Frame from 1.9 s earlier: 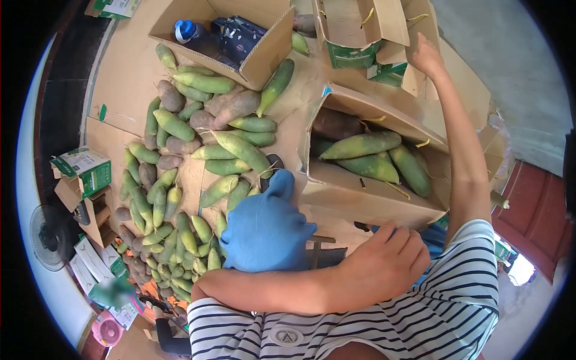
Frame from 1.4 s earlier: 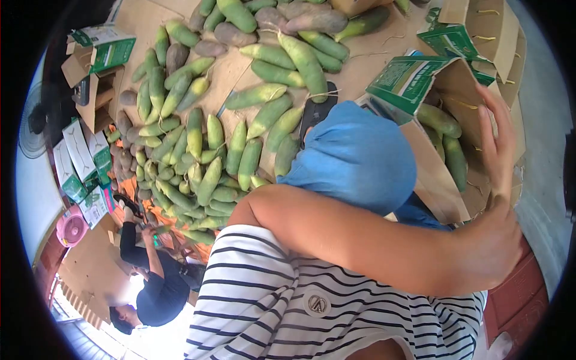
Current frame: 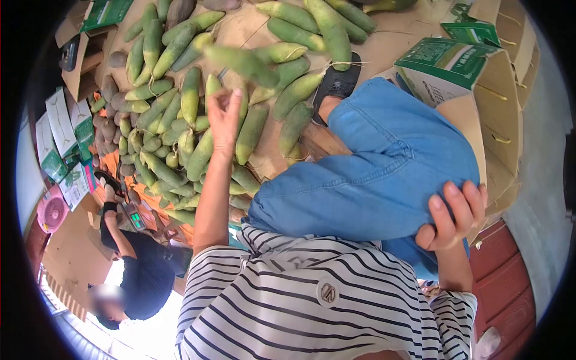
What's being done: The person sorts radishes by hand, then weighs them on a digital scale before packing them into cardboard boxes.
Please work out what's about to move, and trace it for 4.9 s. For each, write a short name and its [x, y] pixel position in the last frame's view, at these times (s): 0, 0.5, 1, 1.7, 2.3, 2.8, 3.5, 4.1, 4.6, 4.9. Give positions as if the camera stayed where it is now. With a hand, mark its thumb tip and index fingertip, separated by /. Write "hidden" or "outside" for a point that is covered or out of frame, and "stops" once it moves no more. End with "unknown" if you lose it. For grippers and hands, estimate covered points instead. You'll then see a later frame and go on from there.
green radish: [241, 63] [258, 33] [258, 33] [258, 33] hidden hidden hidden hidden hidden hidden
green radish: [294, 128] [291, 117] [243, 10] [243, 10] [243, 10] [243, 10] hidden hidden hidden hidden
small green radish: [294, 157] [294, 157] [296, 149] [247, 55] hidden hidden hidden hidden hidden hidden
left hand: [249, 98]/[235, 95] [290, 137]/[276, 119] [297, 157]/[287, 141] [244, 61]/[224, 47] unknown
right hand: [429, 227]/[429, 200] [434, 234]/[442, 205] [430, 236]/[438, 207] [432, 231]/[441, 207] [463, 223]/[472, 213] [446, 214]/[456, 204] [459, 255]/[460, 253] [491, 193]/[490, 196] [420, 253]/[425, 253] [434, 267]/[436, 267]

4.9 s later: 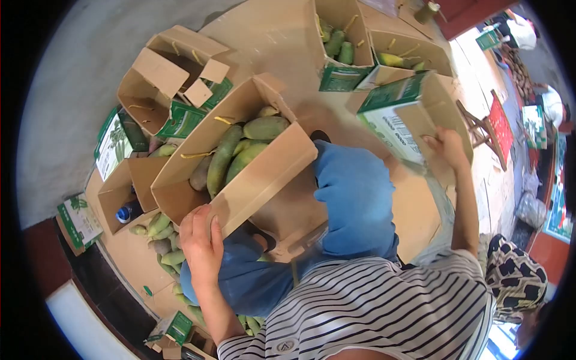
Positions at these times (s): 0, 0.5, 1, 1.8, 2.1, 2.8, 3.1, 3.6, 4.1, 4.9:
cardboard box with yellow handles: [414, 124] [296, 10] [243, 37] [238, 30] stops
green cardboard box of pale radishes: [405, 59] [405, 59] [405, 59] [411, 83] [420, 120] [445, 198] stops
green cardboard box of dark radishes: [341, 45] [341, 45] [341, 45] [341, 45] [341, 45] [341, 45] [341, 45] [356, 52] [425, 135] [437, 156]
left hand: [214, 221]/[208, 208] [209, 217]/[203, 205] [215, 214]/[208, 199] [229, 207]/[224, 196] [232, 207]/[227, 199] [234, 206]/[229, 196] [230, 205]/[225, 196] [226, 209]/[222, 197] [218, 230]/[214, 218] [202, 243]/[195, 235]
right hand: [429, 139]/[431, 132] outside [233, 23]/[234, 19] [410, 104]/[411, 103] [436, 152]/[437, 153] [453, 184]/[452, 182] [374, 54]/[380, 54] [381, 71]/[386, 79] [437, 167]/[437, 174] [392, 150]/[398, 156]

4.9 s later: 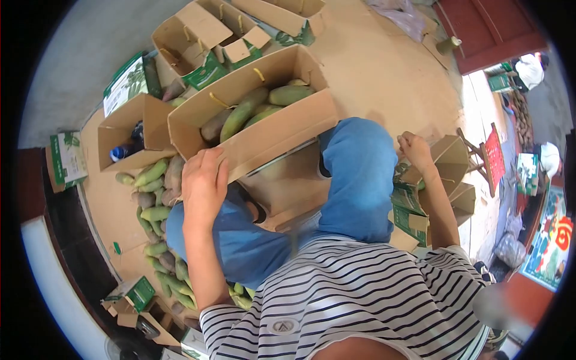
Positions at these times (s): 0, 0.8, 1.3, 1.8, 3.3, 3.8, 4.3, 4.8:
large cardboard box of radishes: [254, 115] [254, 115] [253, 110] [268, 98] [415, 120] stops
cardboard box with yellow handles: [284, 16] [284, 16] [284, 16] [284, 16] [284, 16] [281, 9] [306, 15] [348, 68]
left hand: [222, 162]/[218, 152] [171, 138]/[161, 143] [184, 134]/[184, 142] [197, 108]/[197, 114] [268, 134]/[258, 127] [259, 146]/[251, 138] [262, 147]/[258, 137] [265, 150]/[265, 138]
right hand: [401, 138]/[405, 145] [367, 102]/[366, 105] [327, 87]/[329, 88] [351, 77]/[352, 83] [337, 88]/[332, 84] [296, 25]/[295, 16] [306, 48]/[317, 47] [344, 91]/[349, 87]

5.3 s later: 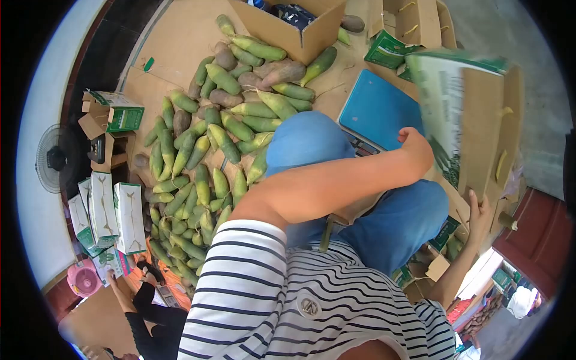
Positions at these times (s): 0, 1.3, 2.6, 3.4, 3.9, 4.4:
cardboard box with yellow handles: [466, 126] [397, 96] [403, 109] [420, 118] [425, 121] [421, 120]
plump green radish: hidden [203, 214] [218, 178] [384, 87] [393, 113] [393, 113]
left hand: [404, 166]/[409, 154] [458, 173]/[459, 161] [219, 185]/[217, 190] [385, 110]/[384, 106] [399, 115]/[396, 106] [434, 155]/[442, 127]
right hand: [471, 192]/[472, 188] [446, 138]/[451, 126] [419, 153]/[421, 139] [421, 154]/[422, 147] stops

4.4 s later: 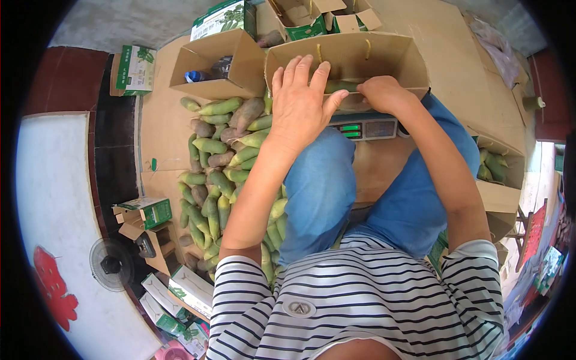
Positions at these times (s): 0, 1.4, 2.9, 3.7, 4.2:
cardboard box with yellow handles: [347, 72] [341, 84] [318, 89] [334, 80] [330, 77]
left hand: [341, 92]/[326, 65] [322, 102]/[313, 89] [283, 214]/[269, 206] [294, 125]/[283, 113] [245, 190]/[241, 181]
right hand: [369, 99]/[366, 96] [217, 248]/[201, 225] [328, 90]/[330, 73] [355, 104]/[358, 96] [354, 101]/[354, 92]

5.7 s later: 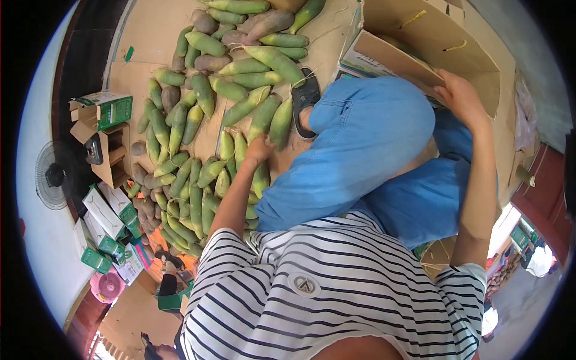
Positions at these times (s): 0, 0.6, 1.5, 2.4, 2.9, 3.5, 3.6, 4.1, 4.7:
cardboard box with yellow handles: [421, 54] [432, 54] [429, 56] [432, 57] [441, 59] [405, 54] [405, 53] [433, 56] [442, 65]
green radish: [281, 123] [280, 123] [453, 77] stops
long green radish: [264, 117] [264, 117] [268, 109] [277, 112] [421, 28] [399, 40] stops
thick green radish: [261, 178] [261, 178] [261, 178] [261, 178] [261, 178] [264, 169] [265, 169] [267, 62] [447, 66]
left hand: [276, 144]/[264, 135] [279, 130]/[281, 134] [278, 108]/[271, 104] [282, 121]/[280, 120] [402, 31]/[396, 1] [271, 167]/[255, 160] [274, 167]/[257, 161] [277, 73]/[249, 57] [362, 69]/[354, 57]
right hand: [438, 87]/[440, 75] [439, 87]/[441, 79] [437, 92]/[440, 83] [436, 88]/[438, 79] [436, 89]/[440, 84] [431, 86]/[432, 76] [430, 87]/[431, 75] [436, 87]/[439, 82] [436, 92]/[441, 89]

